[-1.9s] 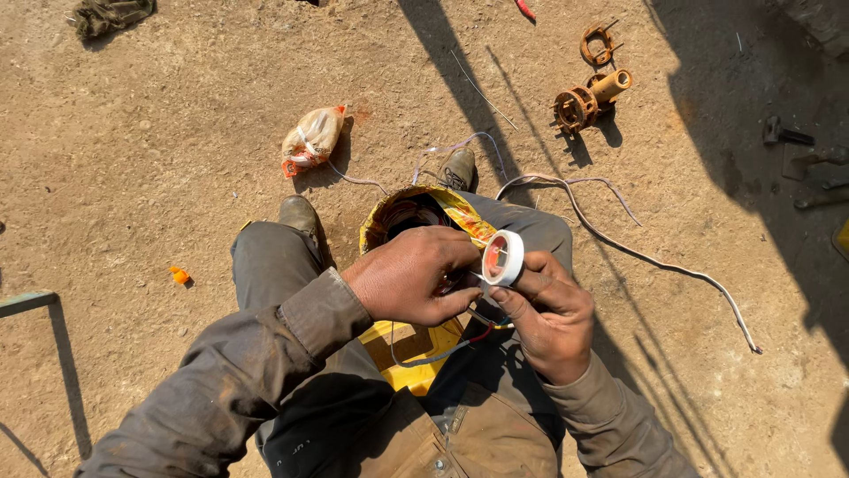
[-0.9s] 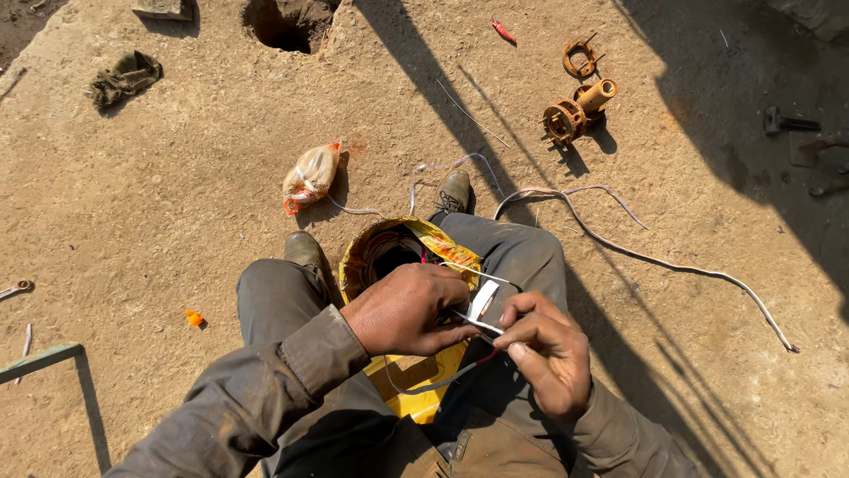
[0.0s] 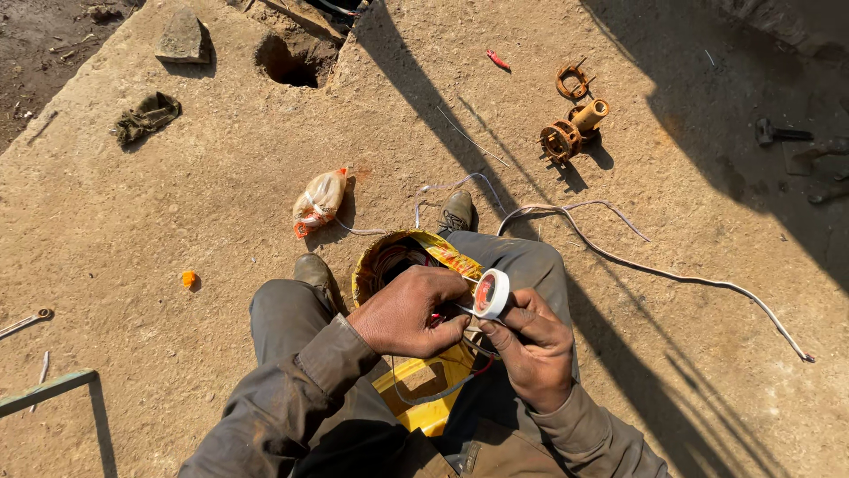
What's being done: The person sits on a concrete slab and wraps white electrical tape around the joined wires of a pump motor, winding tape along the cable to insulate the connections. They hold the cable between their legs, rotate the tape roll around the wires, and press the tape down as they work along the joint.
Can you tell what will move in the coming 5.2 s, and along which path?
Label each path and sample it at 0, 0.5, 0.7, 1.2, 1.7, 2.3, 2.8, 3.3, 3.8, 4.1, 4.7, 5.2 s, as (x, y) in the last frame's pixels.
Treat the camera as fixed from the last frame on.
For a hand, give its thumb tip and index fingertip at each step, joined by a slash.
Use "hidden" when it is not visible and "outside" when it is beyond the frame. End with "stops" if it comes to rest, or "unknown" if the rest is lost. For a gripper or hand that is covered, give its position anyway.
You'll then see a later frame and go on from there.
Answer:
white electrical tape roll: (491, 293) (492, 299) (487, 358) (514, 330) (525, 306) (500, 300) (493, 335) (485, 364) (492, 357) (520, 302) (516, 331) (517, 337)
pump motor cable with spliced wires: (471, 312) (476, 325) (492, 334) (503, 329) (508, 326) (491, 321) (501, 337) (494, 341) (504, 336) (504, 325) stops
left hand: (464, 324)/(451, 307) (474, 347)/(466, 320) (481, 338)/(466, 323) (498, 340)/(497, 323) (498, 355)/(509, 325) (483, 341)/(481, 318) (480, 355)/(472, 329) (487, 351)/(469, 329) (492, 350)/(483, 325) (503, 346)/(506, 314) (499, 341)/(495, 327) (504, 340)/(494, 331)
right hand: (483, 332)/(483, 318) (479, 333)/(480, 319) (491, 369)/(485, 356) (519, 365)/(509, 350) (514, 344)/(515, 334) (511, 335)/(510, 313) (530, 369)/(518, 361) (506, 389)/(499, 375) (520, 381)/(514, 377) (512, 337)/(514, 324) (514, 364)/(511, 353) (517, 370)/(513, 356)

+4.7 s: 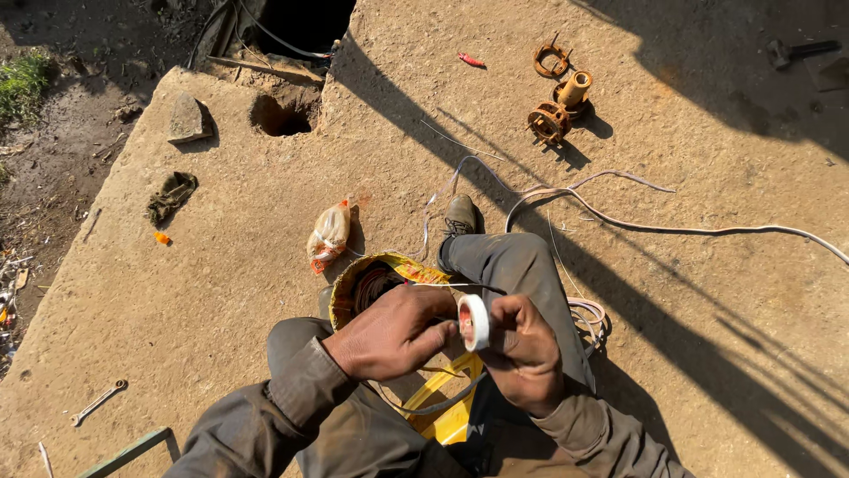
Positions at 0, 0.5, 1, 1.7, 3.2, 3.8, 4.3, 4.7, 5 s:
white electrical tape roll: (472, 323) (476, 329) (490, 319) (471, 323) (476, 314) (488, 310) (488, 303) (479, 296) (484, 320)
pump motor cable with spliced wires: (455, 324) (457, 323) (470, 322) (478, 343) (476, 337) (477, 331) (477, 326) (481, 321) (466, 315)
left hand: (451, 336)/(449, 324) (456, 334)/(448, 327) (468, 331)/(464, 326) (462, 359)/(458, 335) (472, 358)/(461, 334) (488, 349)/(486, 325) (484, 341)/(482, 319) (478, 337)/(482, 314) (467, 306)/(466, 309)
right hand: (477, 356)/(468, 346) (483, 361)/(472, 349) (485, 360)/(479, 345) (505, 364)/(493, 357) (495, 363)/(492, 346) (488, 343)/(485, 326) (486, 344)/(489, 320) (508, 341)/(499, 329) (477, 339)/(483, 329)

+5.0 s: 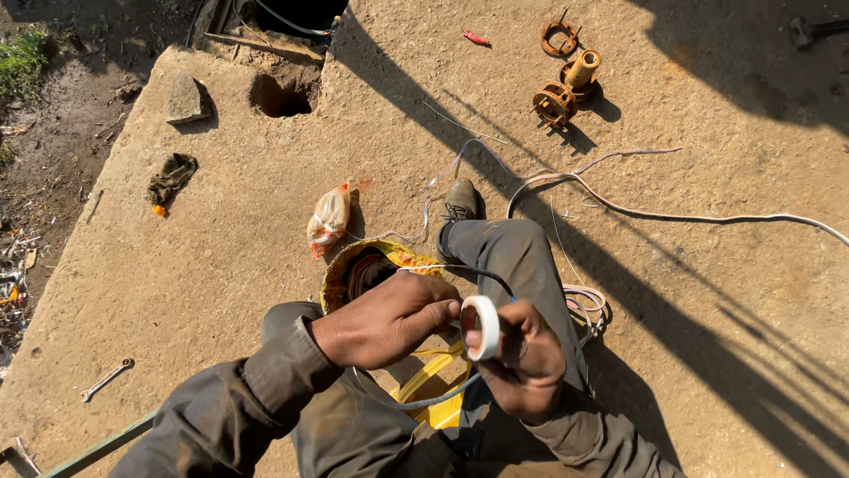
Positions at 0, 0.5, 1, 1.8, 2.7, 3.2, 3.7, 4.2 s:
white electrical tape roll: (479, 328) (504, 313) (532, 311) (497, 322) (494, 375) (499, 407) (506, 390) (514, 371)
pump motor cable with spliced wires: (456, 324) (473, 329) (500, 340) (501, 354) (497, 363) (505, 372) (497, 378) (490, 384)
left hand: (458, 316)/(458, 316) (476, 354)/(480, 348) (505, 368)/(507, 344) (491, 379)/(489, 344) (496, 383)/(492, 351) (503, 390)/(481, 368) unknown
right hand: (470, 348)/(477, 337) (486, 351)/(488, 339) (515, 353)/(517, 337) (541, 388)/(514, 352) (515, 401)/(513, 395) (512, 461)/(520, 437) unknown

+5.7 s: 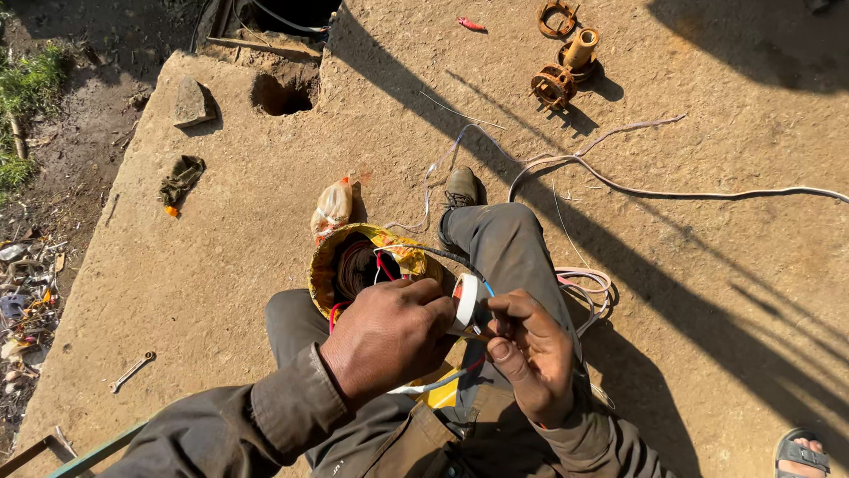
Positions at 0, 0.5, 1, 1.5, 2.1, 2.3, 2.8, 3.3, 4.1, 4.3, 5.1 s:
white electrical tape roll: (464, 303) (458, 323) (465, 381) (445, 294) (468, 377) (441, 339) (452, 390) (495, 339) (484, 386) (452, 382) (443, 365)
pump motor cable with spliced wires: (467, 333) (464, 346) (466, 336) (441, 327) (444, 358) (445, 363) (445, 344) (460, 357) (480, 361) (459, 360) (425, 369)
left hand: (453, 348)/(451, 327) (456, 370)/(439, 343) (474, 365)/(441, 340) (445, 346)/(427, 326) (439, 350)/(431, 346) (445, 379)/(428, 354) (453, 362)/(442, 345) (460, 374)/(457, 354) (441, 405)/(475, 358) (454, 414)/(448, 376) (457, 404)/(453, 337)
right hand: (496, 341)/(492, 310) (499, 371)/(489, 361) (479, 385)/(490, 376) (479, 329)/(511, 270) (474, 388)/(479, 376) (482, 413)/(484, 412) (449, 387)/(473, 370) (482, 362)/(484, 347) (495, 385)/(482, 355) (487, 384)/(475, 364) (470, 369)/(460, 350)

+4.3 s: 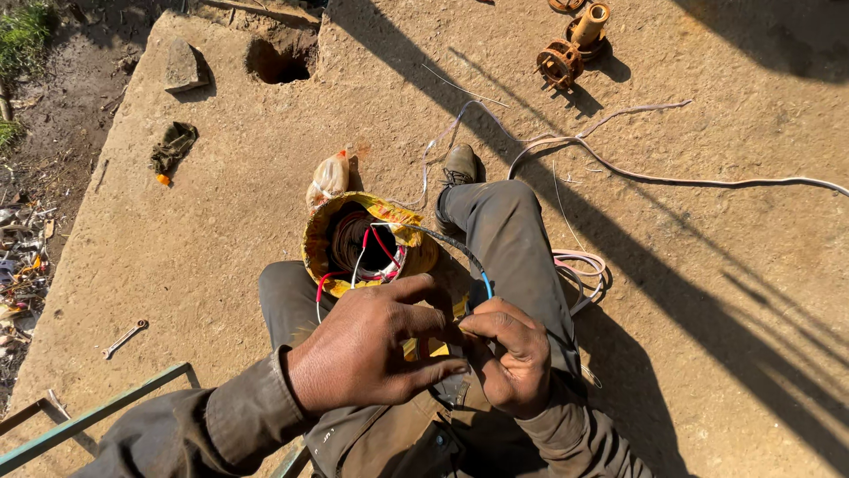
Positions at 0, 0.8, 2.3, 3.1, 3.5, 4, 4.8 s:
white electrical tape roll: (448, 341) (440, 322) (422, 303) (408, 321) (390, 314) (390, 366) (403, 366)
pump motor cable with spliced wires: (455, 323) (421, 328) (446, 328) (445, 350) (414, 329) (454, 319) (438, 308)
left hand: (449, 372)/(444, 336) (453, 360)/(451, 295) (418, 352)/(410, 265) (420, 360)/(409, 296) (402, 341)/(385, 276) (397, 398)/(395, 322) (422, 403)/(414, 327)
right hand: (483, 346)/(472, 327) (467, 329)/(457, 311) (435, 340)/(429, 334) (432, 347)/(430, 341) (435, 331)/(429, 326) (442, 316)/(434, 301) (443, 317)/(433, 308)

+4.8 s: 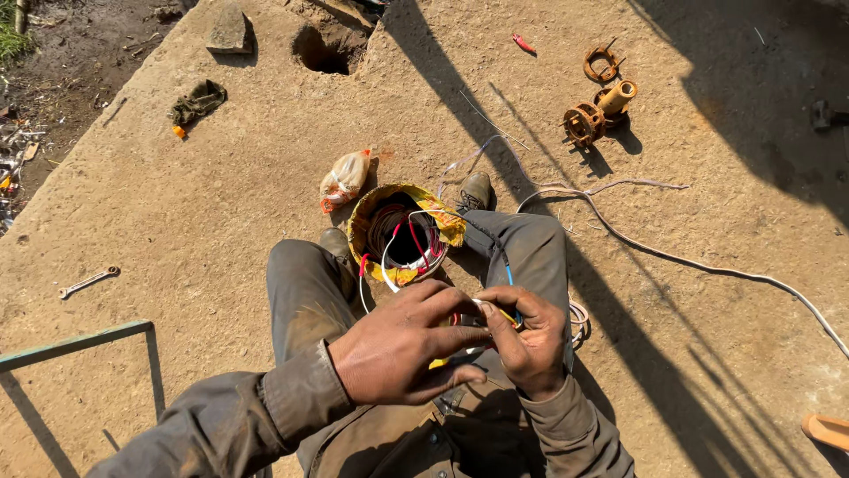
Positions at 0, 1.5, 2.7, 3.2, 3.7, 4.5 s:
white electrical tape roll: (464, 345) (455, 304) (461, 298) (484, 330) (475, 291) (464, 329)
pump motor cable with spliced wires: (486, 305) (475, 320) (459, 322) (484, 308) (491, 308) (478, 309)
left hand: (471, 384)/(487, 310) (468, 343)/(460, 292) (457, 329)/(455, 268) (478, 356)/(485, 302) (481, 329)/(475, 270) (462, 359)/(486, 287)
right hand: (489, 314)/(480, 305) (480, 335)/(482, 313) (471, 329)/(471, 320) (491, 314)/(485, 300) (490, 327)/(482, 318) (493, 324)/(486, 307)

